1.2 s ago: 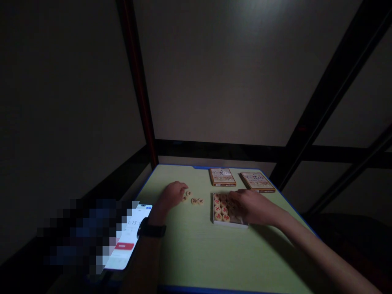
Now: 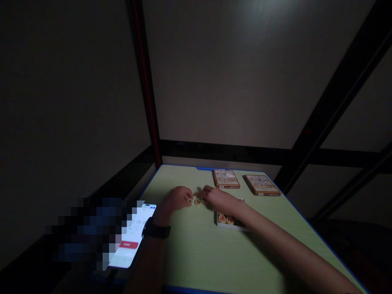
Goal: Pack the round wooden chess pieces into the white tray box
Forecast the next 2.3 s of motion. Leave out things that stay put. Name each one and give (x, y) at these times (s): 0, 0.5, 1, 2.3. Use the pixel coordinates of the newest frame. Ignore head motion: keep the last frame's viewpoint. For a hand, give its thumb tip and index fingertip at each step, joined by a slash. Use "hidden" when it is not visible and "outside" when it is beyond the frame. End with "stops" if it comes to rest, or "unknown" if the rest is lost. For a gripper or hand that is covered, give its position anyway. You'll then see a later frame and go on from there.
round wooden chess piece: (203, 200) (204, 186) hidden hidden
small bunch of round wooden chess pieces: (189, 198) (197, 183) hidden hidden
left hand: (188, 205)/(192, 201) (201, 187)/(200, 182) (207, 182)/(208, 185) (230, 221)/(236, 223)
right hand: (206, 200)/(201, 200) (206, 188)/(202, 186) (211, 191)/(206, 189) (244, 221)/(239, 221)

